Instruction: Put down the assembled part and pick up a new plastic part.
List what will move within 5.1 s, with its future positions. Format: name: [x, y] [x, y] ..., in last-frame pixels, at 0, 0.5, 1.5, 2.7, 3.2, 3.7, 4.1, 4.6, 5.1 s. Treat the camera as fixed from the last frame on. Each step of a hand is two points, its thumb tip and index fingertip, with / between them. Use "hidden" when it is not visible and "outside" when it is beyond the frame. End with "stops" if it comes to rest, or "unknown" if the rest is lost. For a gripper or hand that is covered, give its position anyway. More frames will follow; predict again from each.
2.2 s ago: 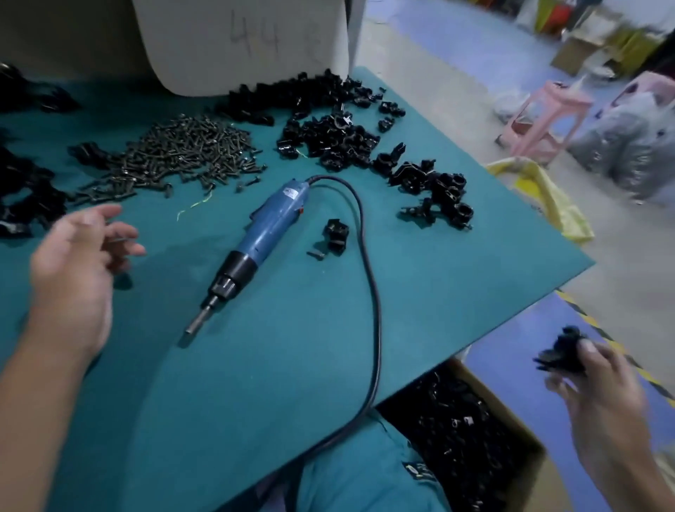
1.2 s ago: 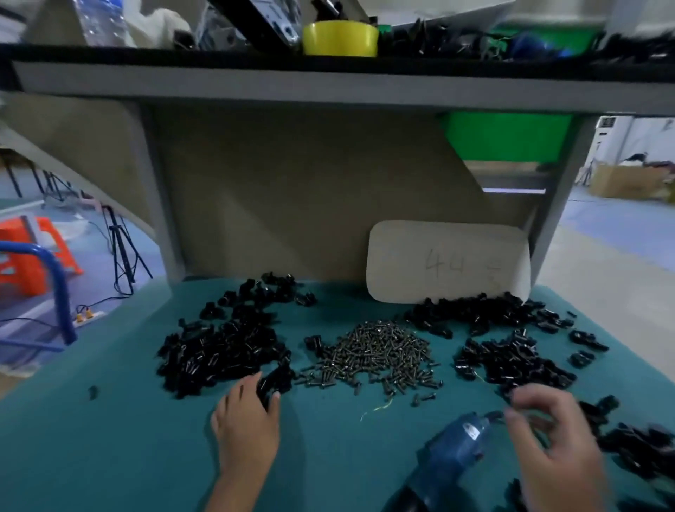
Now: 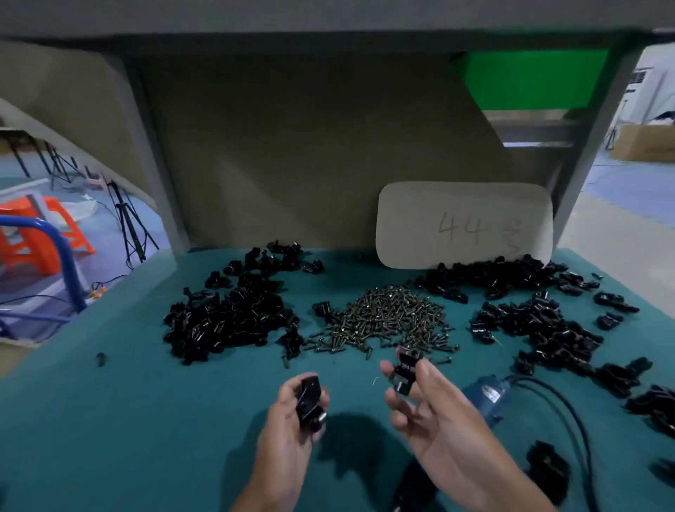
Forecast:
black plastic clamp body: [310, 404] [321, 398] [329, 385] [337, 407] [340, 414] [342, 417] [346, 422] [340, 413] [342, 416]
small black plastic clamp half: [406, 369] [403, 391] [389, 393] [375, 398] [366, 403] [373, 390] [375, 396] [371, 403] [367, 406]
left hand: [290, 403]/[315, 388] [334, 412]/[320, 382] [337, 403]/[330, 367] [356, 413]/[351, 388] [361, 415]/[363, 384] [365, 418]/[367, 395] [373, 424]/[371, 397] [360, 412]/[361, 383] [365, 416]/[366, 392]
right hand: [418, 370]/[389, 357] [409, 391]/[408, 369] [386, 407]/[391, 380] [378, 409]/[376, 376] [372, 414]/[368, 383] [376, 411]/[371, 399] [378, 404]/[378, 363] [370, 417]/[376, 375] [374, 433]/[380, 389]

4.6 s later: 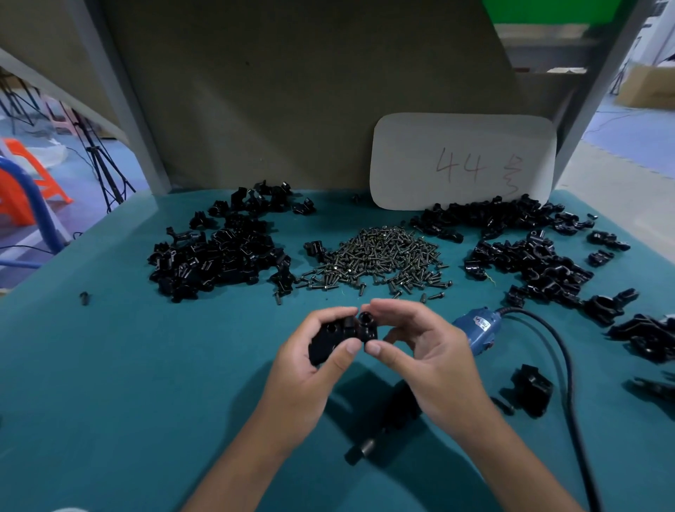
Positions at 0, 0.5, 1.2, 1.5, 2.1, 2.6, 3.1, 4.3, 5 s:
black plastic clamp body: [334, 337] [337, 340] [321, 328] [310, 320] [309, 318] [319, 328] [326, 333] stops
small black plastic clamp half: [367, 326] [362, 330] [341, 318] [325, 311] [325, 310] [341, 315] [349, 324] stops
metal screw: hidden hidden hidden hidden [368, 268] hidden hidden [359, 329] [365, 314]
left hand: [356, 335]/[357, 309] [360, 339]/[361, 317] [335, 323]/[338, 312] [317, 309]/[323, 306] [315, 308]/[321, 303] [339, 322]/[337, 306] [348, 329]/[346, 307] [345, 328]/[345, 308] [337, 323]/[337, 310]
right hand: [365, 339]/[372, 300] [369, 354]/[375, 315] [393, 280]/[394, 277] [387, 281]/[391, 279] [370, 261]/[369, 264] [343, 329]/[343, 310] [352, 337]/[351, 319] [353, 335]/[352, 316] [373, 312]/[378, 304]

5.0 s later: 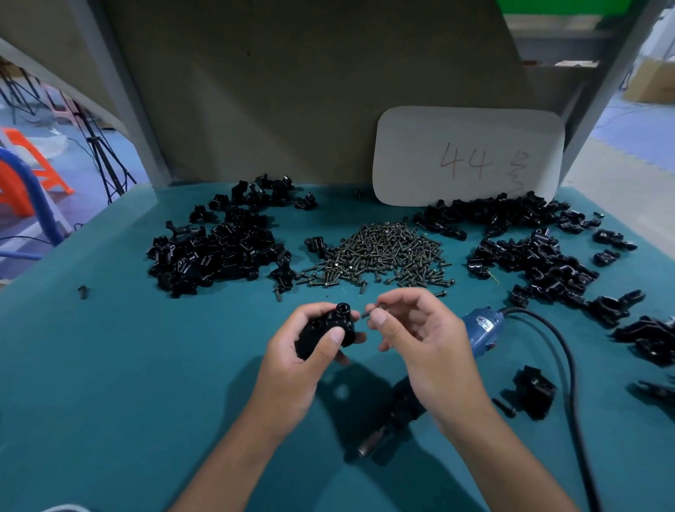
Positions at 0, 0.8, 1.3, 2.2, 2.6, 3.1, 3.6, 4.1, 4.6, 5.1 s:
black plastic clamp body: [324, 329] [323, 331] [334, 339] [332, 338] [329, 336] [337, 343] [333, 339] [321, 320] [311, 319] [315, 321]
small black plastic clamp half: [345, 322] [345, 322] [357, 332] [355, 330] [351, 327] [359, 335] [355, 330] [332, 316] stops
metal screw: [366, 315] [356, 322] [358, 324] [362, 328] [358, 327] hidden hidden hidden hidden hidden
left hand: [337, 323]/[337, 309] [339, 326]/[342, 312] [350, 340]/[354, 322] [349, 337]/[348, 321] [346, 331]/[347, 316] [356, 341]/[358, 326] [351, 337]/[356, 323] [316, 314]/[329, 305] [332, 329]/[331, 307] [333, 332]/[333, 308]
right hand: [374, 312]/[379, 304] [357, 326]/[361, 313] [361, 320]/[370, 340] [368, 324]/[371, 344] [364, 331]/[367, 337] [367, 322]/[386, 353] [366, 331]/[378, 347] [392, 274]/[401, 282] [362, 285]/[365, 281] [364, 311]/[366, 308]

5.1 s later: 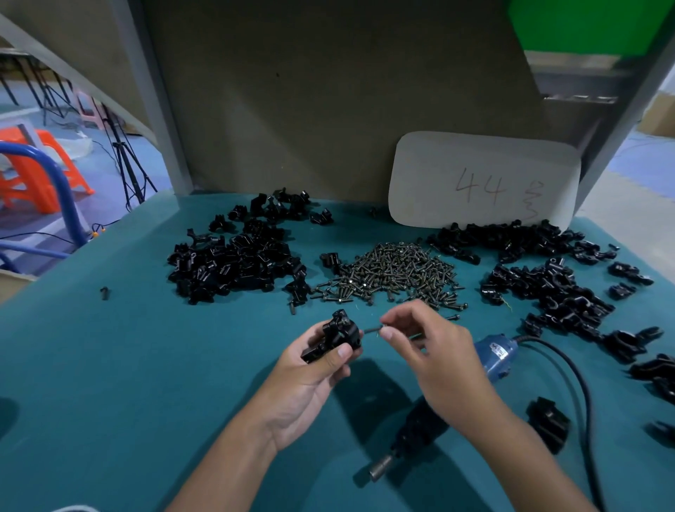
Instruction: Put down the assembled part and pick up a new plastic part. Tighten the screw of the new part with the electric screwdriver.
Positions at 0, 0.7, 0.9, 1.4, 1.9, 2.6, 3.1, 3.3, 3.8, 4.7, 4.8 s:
black plastic clamp body: [331, 337] [339, 345] [341, 346] [344, 349] [348, 350] [352, 356] [346, 352] [348, 352] [339, 347] [346, 353] [346, 352]
small black plastic clamp half: [349, 329] [361, 338] [363, 339] [367, 342] [371, 345] [375, 349] [366, 344] [368, 344] [358, 338] [363, 344] [363, 345]
metal screw: [373, 330] [371, 350] [373, 351] [378, 355] [383, 359] [380, 359] [379, 360] [380, 360] [369, 353] [373, 357] [374, 358]
blue electric screwdriver: [455, 393] [455, 393] [455, 393] [455, 393] [455, 393] [455, 393] [455, 393] [455, 393] [465, 387] [520, 331] [517, 331]
left hand: [350, 350]/[349, 325] [360, 359]/[360, 335] [359, 363]/[362, 335] [363, 365]/[365, 336] [366, 366]/[367, 339] [376, 370]/[372, 342] [373, 368]/[364, 336] [373, 370]/[368, 337] [364, 361]/[355, 328] [367, 366]/[361, 341] [367, 357]/[362, 341]
right hand: [380, 331]/[383, 328] [375, 351]/[378, 352] [375, 352]/[380, 355] [384, 343]/[394, 371] [387, 363]/[401, 383] [393, 355]/[408, 387] [437, 332]/[454, 373] [468, 355]/[504, 402] [462, 363]/[463, 367] [530, 299]/[540, 295] [526, 299]/[538, 293]

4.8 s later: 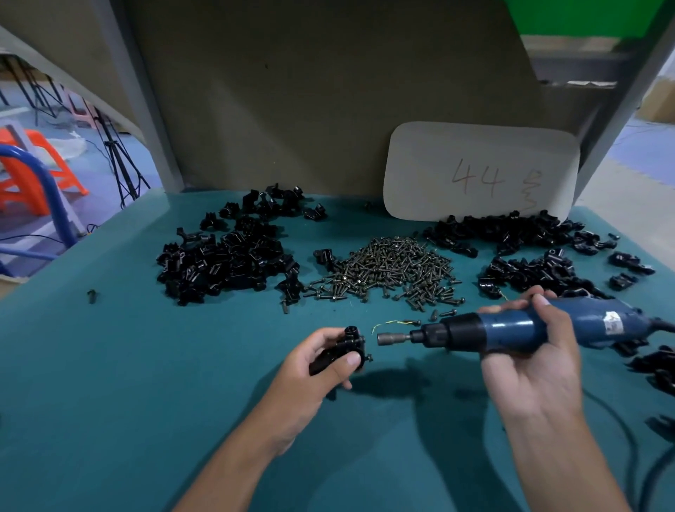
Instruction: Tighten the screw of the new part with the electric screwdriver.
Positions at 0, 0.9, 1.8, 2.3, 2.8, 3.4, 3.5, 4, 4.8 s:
black plastic clamp body: [339, 353] [342, 361] [344, 364] [354, 376] [349, 369] [348, 367] [347, 366] [347, 361] [358, 370]
small black plastic clamp half: [356, 344] [362, 352] [362, 355] [371, 372] [367, 364] [366, 363] [365, 361] [364, 358] [370, 368]
metal screw: [368, 358] [375, 368] [374, 370] [383, 388] [377, 378] hidden hidden hidden hidden
left hand: [360, 357]/[355, 340] [368, 368]/[360, 353] [370, 373]/[361, 360] [374, 380]/[370, 377] [371, 369]/[370, 363] [365, 369]/[368, 362] [366, 369]/[369, 363] [366, 359]/[369, 353] [363, 361]/[375, 363]
right hand: [524, 294]/[537, 287] [521, 297]/[547, 294] [511, 298]/[534, 298] [519, 294]/[541, 286] [535, 297]/[560, 289] [527, 297]/[557, 289] [527, 298]/[557, 290] [526, 299]/[551, 290] [526, 297]/[547, 286]

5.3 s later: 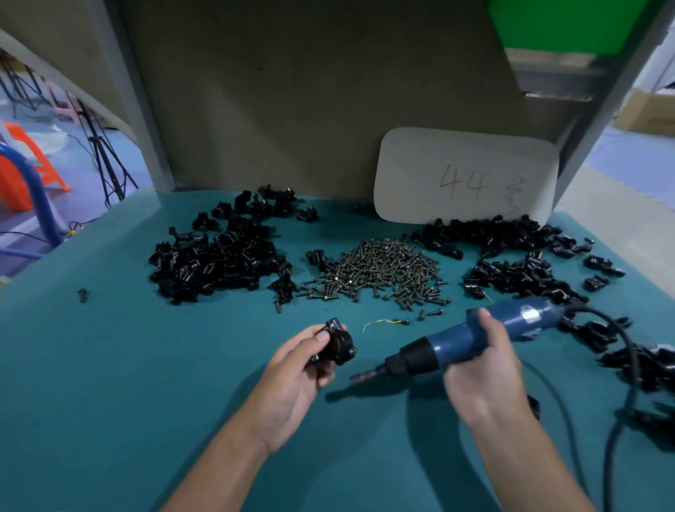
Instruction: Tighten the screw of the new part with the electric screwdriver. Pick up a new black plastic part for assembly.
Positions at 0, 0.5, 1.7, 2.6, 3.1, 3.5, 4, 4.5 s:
black plastic clamp body: [332, 343] [348, 343] hidden hidden hidden hidden hidden hidden
small black plastic clamp half: [346, 341] [360, 341] hidden hidden hidden hidden hidden hidden
blue electric screwdriver: [466, 339] [418, 372] stops
black plastic clamp body: hidden hidden hidden hidden hidden [220, 286] [275, 321] [281, 326]
small black plastic clamp half: hidden hidden hidden hidden hidden [457, 249] [452, 238] [422, 328]
left hand: [327, 341]/[345, 332] [344, 352]/[349, 330] unknown
right hand: [474, 307]/[470, 309] [429, 335]/[433, 361] unknown

